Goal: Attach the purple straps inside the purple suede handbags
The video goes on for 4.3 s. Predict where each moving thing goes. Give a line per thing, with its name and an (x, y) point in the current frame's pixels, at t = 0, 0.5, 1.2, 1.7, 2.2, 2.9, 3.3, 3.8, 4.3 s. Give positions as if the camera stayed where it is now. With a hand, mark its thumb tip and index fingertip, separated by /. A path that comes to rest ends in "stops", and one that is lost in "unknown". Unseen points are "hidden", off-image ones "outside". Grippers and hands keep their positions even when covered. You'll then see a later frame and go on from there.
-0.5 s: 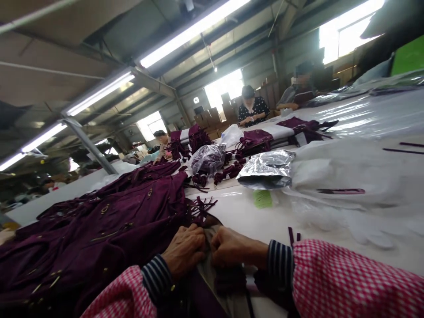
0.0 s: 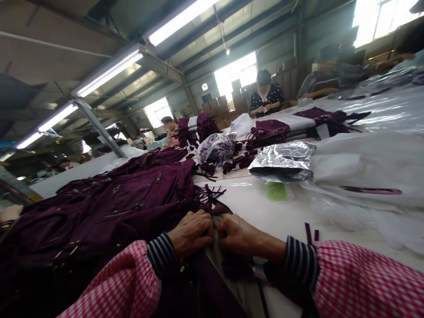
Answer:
purple suede handbag with beige lining: (169, 269) (169, 263) (174, 258) (173, 254) (171, 250) stops
coiled purple strap with white band: (260, 270) (260, 270) (261, 258) (261, 258) (253, 259) stops
left hand: (209, 240)/(208, 239) (207, 238)/(207, 238) (212, 237)/(213, 241) (210, 232)/(209, 237) (212, 218)/(207, 229) (216, 225)/(216, 230) (216, 225)/(215, 230) (215, 223)/(215, 230) (214, 228)/(214, 233)
right hand: (227, 247)/(228, 244) (225, 254)/(223, 246) (240, 213)/(247, 217) (228, 203)/(233, 205) (214, 227)/(219, 225) (215, 218)/(220, 224) stops

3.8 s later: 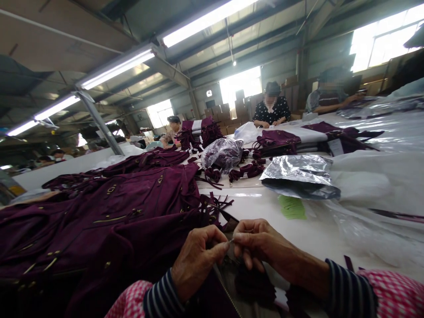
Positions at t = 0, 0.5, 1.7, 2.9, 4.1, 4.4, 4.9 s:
purple suede handbag with beige lining: (176, 276) (175, 274) (175, 273) (175, 280) (176, 307) (177, 292) (173, 297)
coiled purple strap with white band: (280, 298) (280, 297) (279, 296) (281, 302) (291, 302) (288, 305) hidden
left hand: (229, 243)/(227, 251) (227, 249)/(227, 255) (228, 251)/(225, 258) (233, 254)/(227, 263) (234, 248)/(227, 258) (233, 278)/(229, 267) (188, 314)/(219, 287)
right hand: (233, 237)/(238, 245) (231, 236)/(236, 244) (228, 246)/(234, 254) (230, 229)/(232, 252) (235, 249)/(243, 258) (238, 268)/(251, 271) (245, 292)/(245, 298)

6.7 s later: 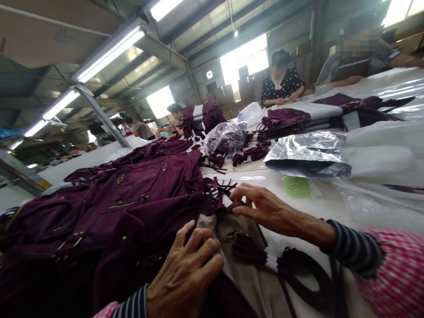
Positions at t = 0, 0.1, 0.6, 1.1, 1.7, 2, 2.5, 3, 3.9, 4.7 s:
purple suede handbag with beige lining: (179, 265) (181, 267) (201, 281) (198, 262) (206, 228) (197, 215) (209, 204) (197, 232) (204, 238) (208, 267)
coiled purple strap with white band: (277, 264) (277, 264) (302, 312) hidden hidden hidden hidden hidden hidden hidden
left hand: (203, 273)/(224, 269) (204, 273)/(225, 265) (209, 270)/(224, 275) (212, 244)/(237, 221) (220, 177)/(216, 188) (227, 174)/(232, 170) (230, 167)/(229, 172) (227, 171)/(226, 174) (227, 178)/(223, 178) (226, 184)/(224, 176)
right hand: (235, 210)/(234, 208) (248, 231)/(247, 222) (253, 260)/(251, 249) (222, 247)/(218, 241) (230, 185)/(230, 175) (233, 178)/(229, 169) unknown

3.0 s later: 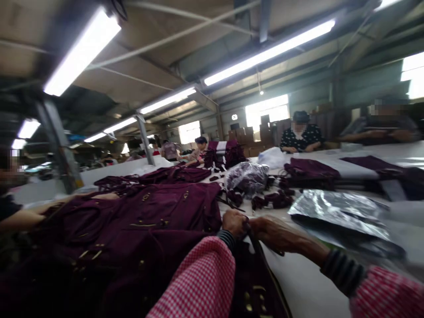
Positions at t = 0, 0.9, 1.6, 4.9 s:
purple suede handbag with beige lining: (209, 283) (214, 295) outside outside
left hand: (249, 215)/(246, 218) (247, 222)/(242, 221) (248, 231)/(245, 220) outside/(299, 301)
right hand: (262, 238)/(262, 243) (277, 265)/(280, 275) outside outside

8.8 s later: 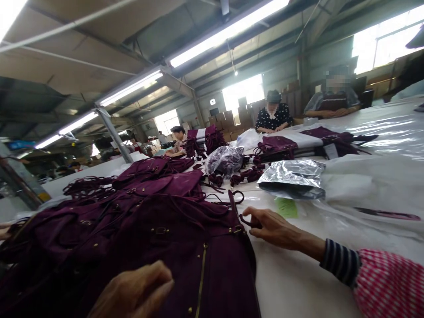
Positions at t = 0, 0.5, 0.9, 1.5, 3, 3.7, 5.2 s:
purple suede handbag with gold zipper: (185, 261) (193, 243) (185, 241) (179, 264) (179, 270) (183, 283) (200, 233)
left hand: (181, 271)/(176, 274) (233, 239)/(246, 239) (218, 224)/(215, 219) (226, 253)/(230, 252) (170, 238)/(165, 241) (231, 213)/(224, 217) unknown
right hand: (252, 229)/(243, 218) (260, 220)/(258, 223) (251, 221)/(248, 223) (255, 255)/(260, 269) (264, 219)/(253, 213) (253, 265)/(262, 272) (282, 299)/(298, 293)

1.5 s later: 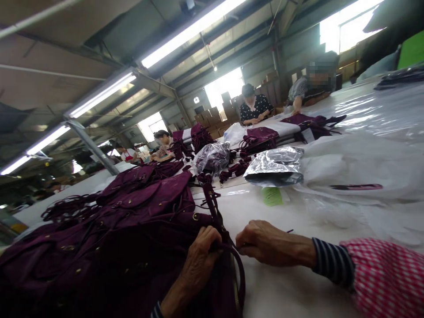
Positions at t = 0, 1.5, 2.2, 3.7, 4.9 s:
purple suede handbag with gold zipper: (166, 274) (169, 280) (177, 290) (188, 237) (183, 239)
left hand: (217, 251)/(221, 249) (156, 249)/(151, 253) (221, 210)/(216, 215) unknown
right hand: (243, 248)/(250, 260) (251, 211)/(240, 207) (243, 257)/(251, 263) (270, 286)/(282, 277) (247, 239)/(251, 242)

